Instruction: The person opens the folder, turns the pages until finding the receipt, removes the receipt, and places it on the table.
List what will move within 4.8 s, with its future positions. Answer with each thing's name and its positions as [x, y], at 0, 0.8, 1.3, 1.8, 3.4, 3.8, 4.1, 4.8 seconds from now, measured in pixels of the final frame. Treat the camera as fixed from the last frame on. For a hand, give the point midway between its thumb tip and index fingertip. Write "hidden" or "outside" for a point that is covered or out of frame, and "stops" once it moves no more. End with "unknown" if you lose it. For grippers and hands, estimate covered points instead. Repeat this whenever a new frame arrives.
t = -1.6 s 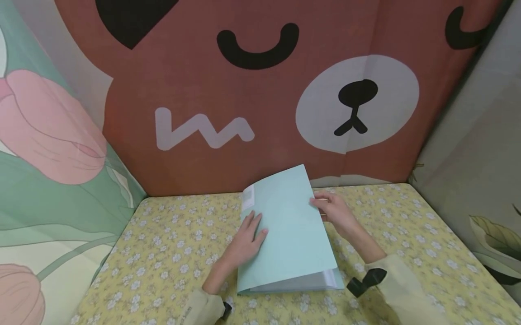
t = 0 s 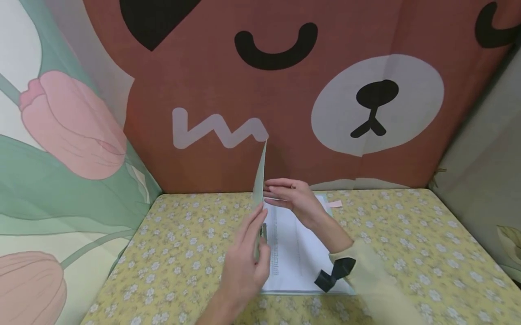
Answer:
mint green folder: [260, 203] [234, 236] [241, 241] [237, 240] stops
left hand: [268, 225] [190, 227] [232, 237] [255, 233] [298, 256] unknown
right hand: [270, 187] [297, 196] [315, 198] [331, 197] [319, 215] [317, 215] [317, 212] [329, 208]

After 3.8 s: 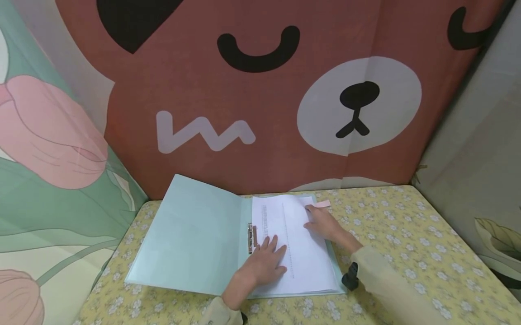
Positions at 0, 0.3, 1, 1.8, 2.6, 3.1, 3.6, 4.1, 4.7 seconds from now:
white page with narrow strip of print: [291, 244] [291, 243] [292, 242] [291, 240] [290, 238] [290, 239] [280, 235] [256, 229] [243, 239]
right hand: [307, 215] [307, 212] [318, 208] [312, 206] [305, 198] [301, 196] [287, 185] [269, 181] [253, 182]

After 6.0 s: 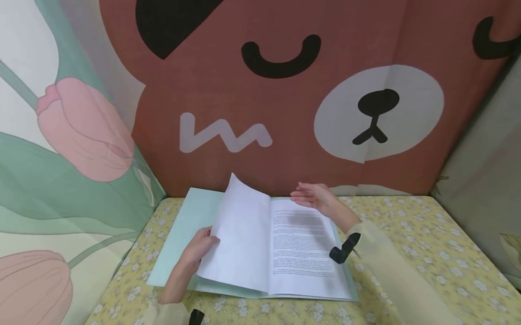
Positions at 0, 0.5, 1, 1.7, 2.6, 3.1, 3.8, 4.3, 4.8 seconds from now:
left hand: [221, 235] [213, 230] [262, 238] [273, 251] [274, 252] unknown
right hand: [299, 185] [319, 201] [327, 212] [322, 212] [318, 212] [316, 211] [316, 207] [327, 201] [322, 199]

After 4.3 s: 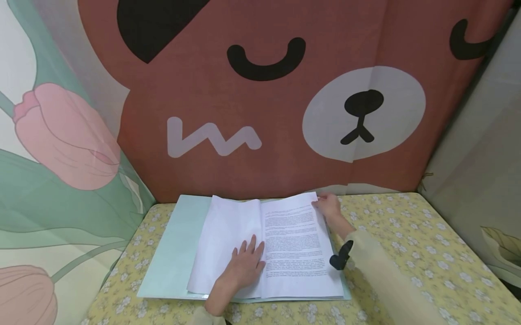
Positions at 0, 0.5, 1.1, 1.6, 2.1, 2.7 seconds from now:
white page with dense text: [297, 246] [298, 245] [294, 243] [279, 240] [255, 238] [245, 242]
left hand: [267, 253] [267, 251] [269, 237] [260, 225] [248, 212] [241, 223]
right hand: [318, 201] [312, 200] [301, 194] [288, 189] [271, 180] [256, 183]

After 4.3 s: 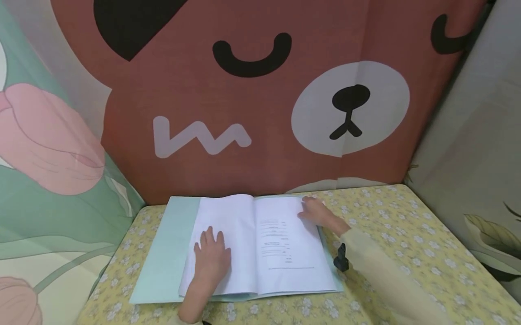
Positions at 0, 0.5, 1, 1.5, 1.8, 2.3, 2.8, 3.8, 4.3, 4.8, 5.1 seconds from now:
white page with short text lines: [291, 245] [291, 245] [291, 245] [290, 245] [290, 245] [290, 244] [291, 243] [291, 241] [290, 239] [287, 237] [280, 235]
left hand: [225, 243] [259, 255] [257, 255] [257, 255] [257, 255] [257, 254] [257, 254] [257, 254] [258, 253] [261, 237] [253, 228]
right hand: [302, 208] [302, 208] [302, 208] [301, 208] [299, 208] [302, 202] [311, 198] [307, 195] [302, 191] [294, 187] [285, 185]

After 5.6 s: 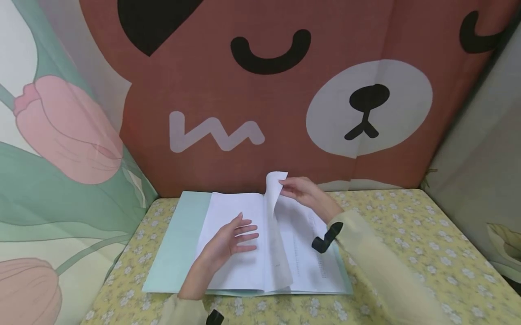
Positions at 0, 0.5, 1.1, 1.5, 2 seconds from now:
white page with short text lines: [277, 233] [256, 235] [244, 239] [245, 237] [238, 237]
left hand: [251, 218] [242, 215] [244, 224] [239, 231] [222, 231]
right hand: [282, 180] [263, 178] [245, 187] [248, 186] [274, 183]

